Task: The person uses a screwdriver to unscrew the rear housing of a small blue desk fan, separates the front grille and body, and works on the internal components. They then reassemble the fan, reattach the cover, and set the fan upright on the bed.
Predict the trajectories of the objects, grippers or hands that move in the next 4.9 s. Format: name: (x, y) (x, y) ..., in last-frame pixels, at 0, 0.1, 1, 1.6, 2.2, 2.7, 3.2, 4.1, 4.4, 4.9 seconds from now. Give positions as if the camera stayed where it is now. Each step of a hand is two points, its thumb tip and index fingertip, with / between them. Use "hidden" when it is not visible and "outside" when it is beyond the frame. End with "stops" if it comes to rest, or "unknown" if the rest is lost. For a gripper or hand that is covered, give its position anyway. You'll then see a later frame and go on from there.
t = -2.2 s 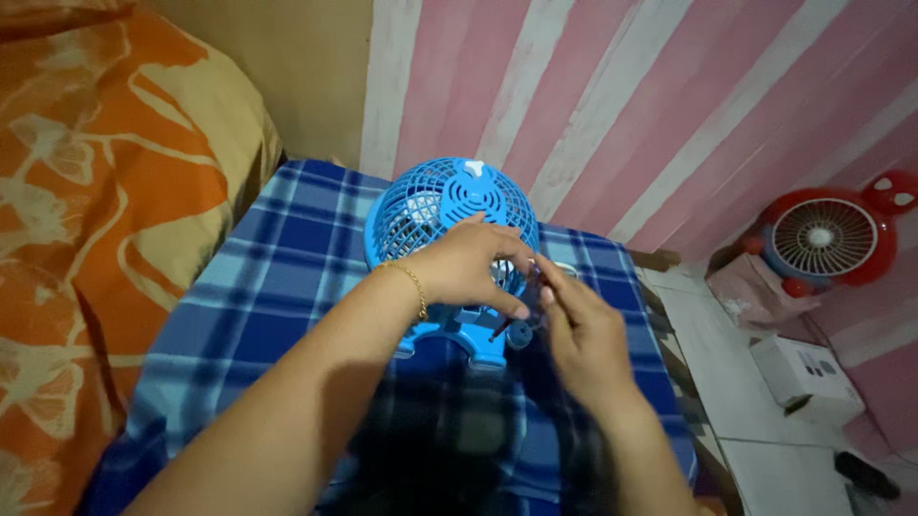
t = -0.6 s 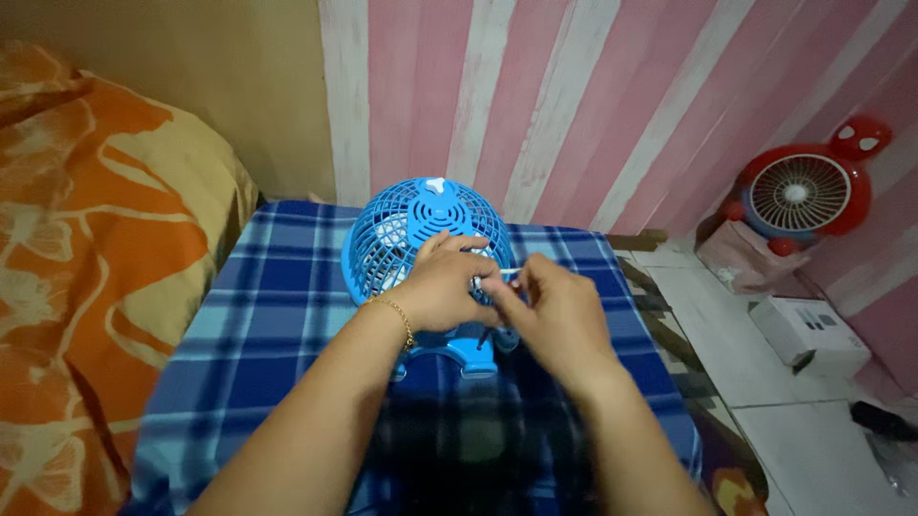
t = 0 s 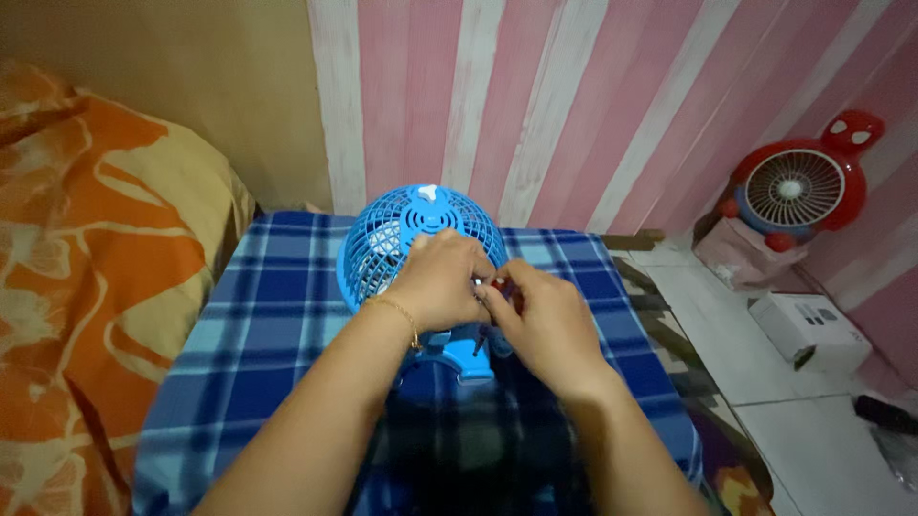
red-capped screwdriver: (489, 308) (493, 309) (508, 303) (507, 306) (496, 304) (499, 307) (502, 299) (495, 302) (485, 308) (493, 304)
left hand: (491, 317)/(486, 294) (494, 319)/(487, 293) (501, 327)/(482, 306) (491, 330)/(489, 315) (497, 332)/(491, 308) (496, 337)/(488, 313) (496, 332)/(491, 310) (492, 332)/(486, 305) (490, 331)/(486, 312) (497, 330)/(490, 313)
right hand: (479, 292)/(498, 284) (487, 294)/(496, 281) (482, 300)/(512, 304) (473, 307)/(489, 287) (486, 304)/(489, 292) (485, 308)/(501, 304) (483, 300)/(508, 304) (472, 305)/(501, 307) (479, 314)/(480, 289) (489, 307)/(493, 281)

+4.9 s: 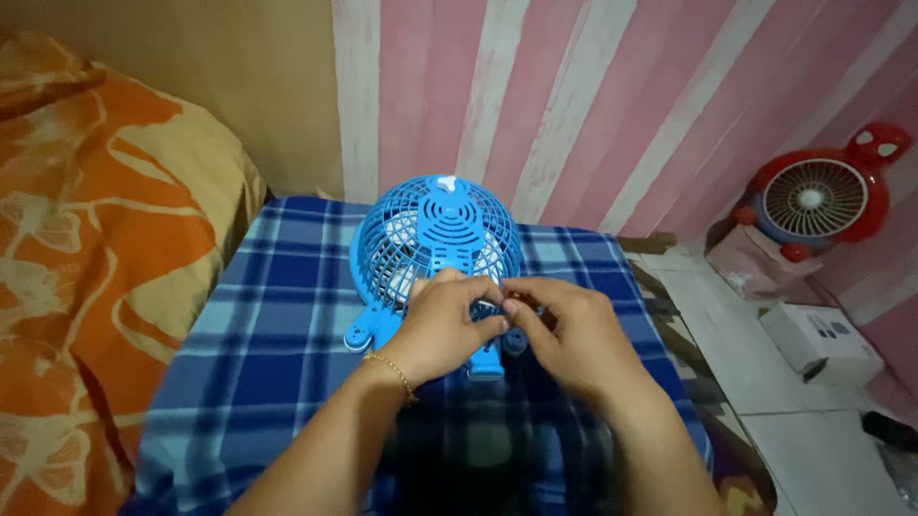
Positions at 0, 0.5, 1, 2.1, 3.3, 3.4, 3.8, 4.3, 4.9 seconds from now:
right hand: (503, 303)/(507, 278) (502, 303)/(507, 292) (504, 307)/(509, 292) (498, 296)/(515, 299) (489, 298)/(520, 304) (485, 306)/(507, 293) (490, 299)/(517, 303) (489, 299)/(510, 300) (489, 295)/(509, 298)

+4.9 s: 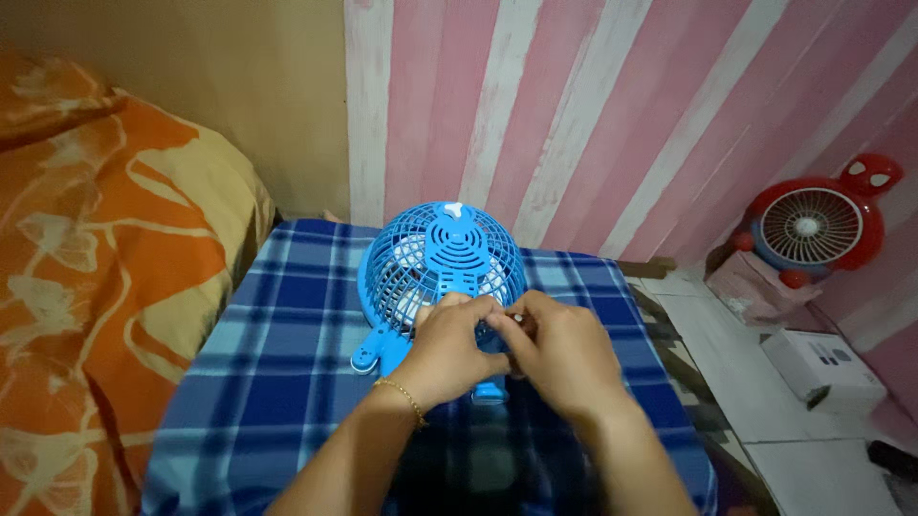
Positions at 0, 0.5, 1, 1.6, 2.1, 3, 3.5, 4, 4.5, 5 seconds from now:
red-capped screwdriver: (514, 324) (518, 333) (517, 327) (515, 329) (527, 330) (566, 365) (551, 352) (527, 332) (522, 327) (519, 333)
left hand: (509, 364)/(503, 328) (511, 362)/(505, 340) (512, 361)/(508, 336) (510, 362)/(509, 335) (525, 363)/(515, 333) (558, 393)/(546, 360) (549, 386)/(541, 356) (535, 370)/(526, 341) (529, 352)/(522, 328) (517, 359)/(512, 341)
right hand: (492, 319)/(511, 323) (504, 336)/(520, 334) (507, 330)/(517, 323) (502, 334)/(526, 336) (517, 336)/(534, 330) (579, 369)/(587, 352) (560, 359)/(561, 340) (539, 343)/(533, 316) (527, 330)/(519, 307) (496, 339)/(512, 314)

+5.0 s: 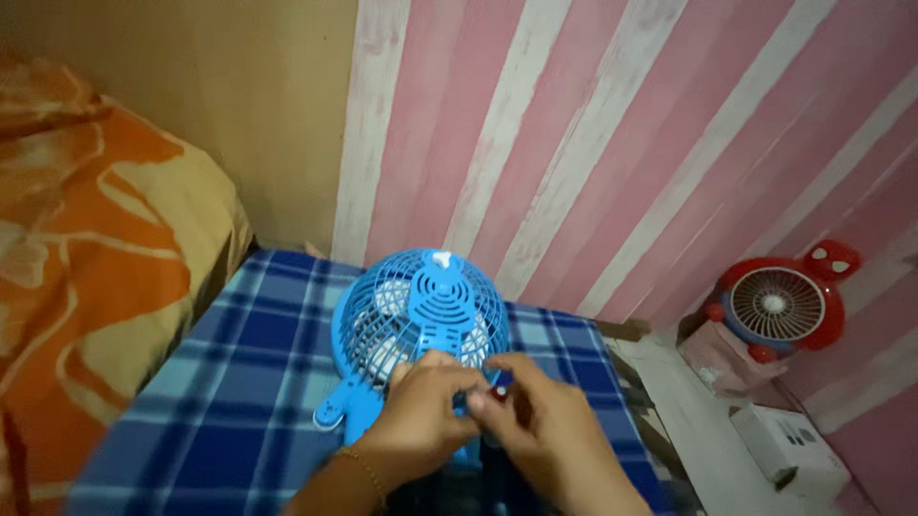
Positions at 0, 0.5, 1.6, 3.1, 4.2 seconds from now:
red-capped screwdriver: (496, 396) (494, 401) (491, 393) (591, 374) (461, 387)
left hand: (492, 422)/(487, 403) (485, 431)/(484, 406) (495, 439)/(485, 393) (371, 363)/(337, 349) (440, 419)/(425, 408)
right hand: (473, 400)/(490, 374) (468, 392)/(501, 409) (480, 394)/(486, 386) (640, 333)/(647, 347) (470, 380)/(481, 365)

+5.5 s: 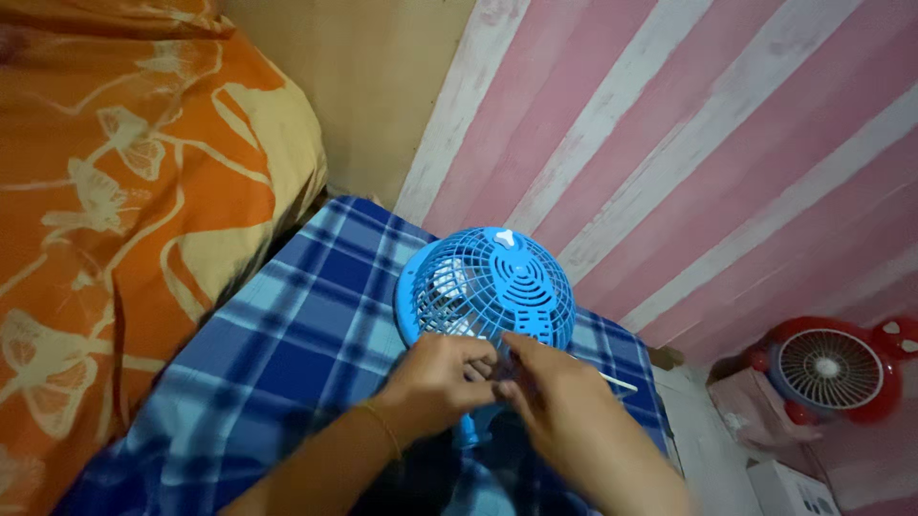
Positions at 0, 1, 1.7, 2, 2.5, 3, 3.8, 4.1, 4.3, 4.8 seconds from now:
red-capped screwdriver: (505, 368) (488, 377) (480, 379) (480, 376) (471, 377) (453, 376) (459, 388) (470, 381) (467, 388) (469, 396)
left hand: (502, 393)/(503, 382) (488, 415)/(491, 407) (457, 408)/(467, 392) (463, 408)/(462, 380) (469, 417)/(472, 391) (441, 411)/(450, 380) (437, 420)/(441, 399) (453, 422)/(461, 386) (449, 416)/(453, 403) (445, 417)/(457, 403)
right hand: (507, 380)/(506, 343) (504, 390)/(499, 360) (495, 389)/(494, 369) (474, 374)/(493, 378) (478, 378)/(479, 370) (457, 396)/(471, 385) (472, 405)/(472, 370) (467, 389)/(481, 397) (476, 396)/(481, 366) (466, 400)/(483, 383)

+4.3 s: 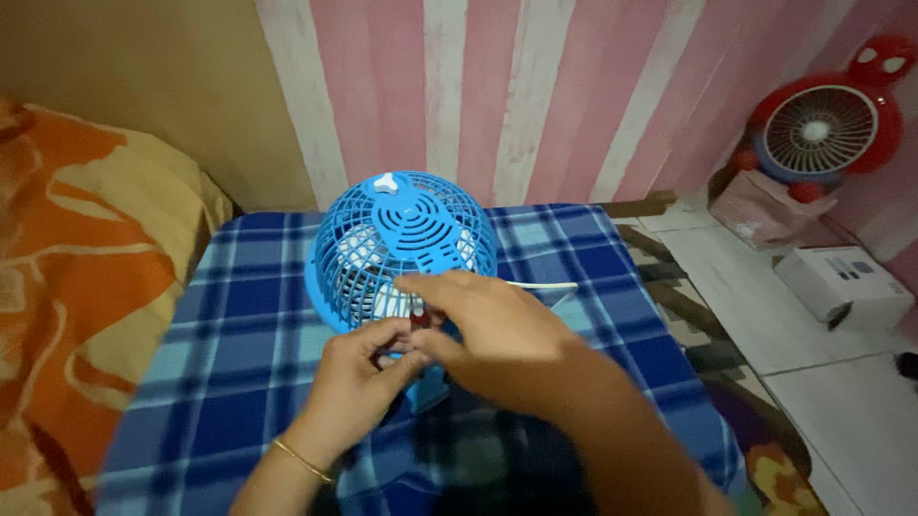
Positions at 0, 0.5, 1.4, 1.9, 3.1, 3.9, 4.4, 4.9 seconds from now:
red-capped screwdriver: (417, 325) (427, 331) (418, 337) (409, 336) (412, 331) (413, 309) (418, 305) (408, 314)
left hand: (427, 356)/(427, 342) (426, 359)/(432, 341) (428, 368)/(433, 353) (417, 356)/(426, 339) (428, 360)/(417, 335) (430, 353)/(429, 331) (430, 342)/(431, 323) (425, 330)/(429, 310)
right hand: (401, 332)/(406, 299) (401, 340)/(422, 314) (412, 350)/(404, 337) (401, 346)/(390, 306) (388, 337)/(420, 328) (396, 316)/(419, 311) (397, 316)/(425, 306) (445, 302)/(454, 257)

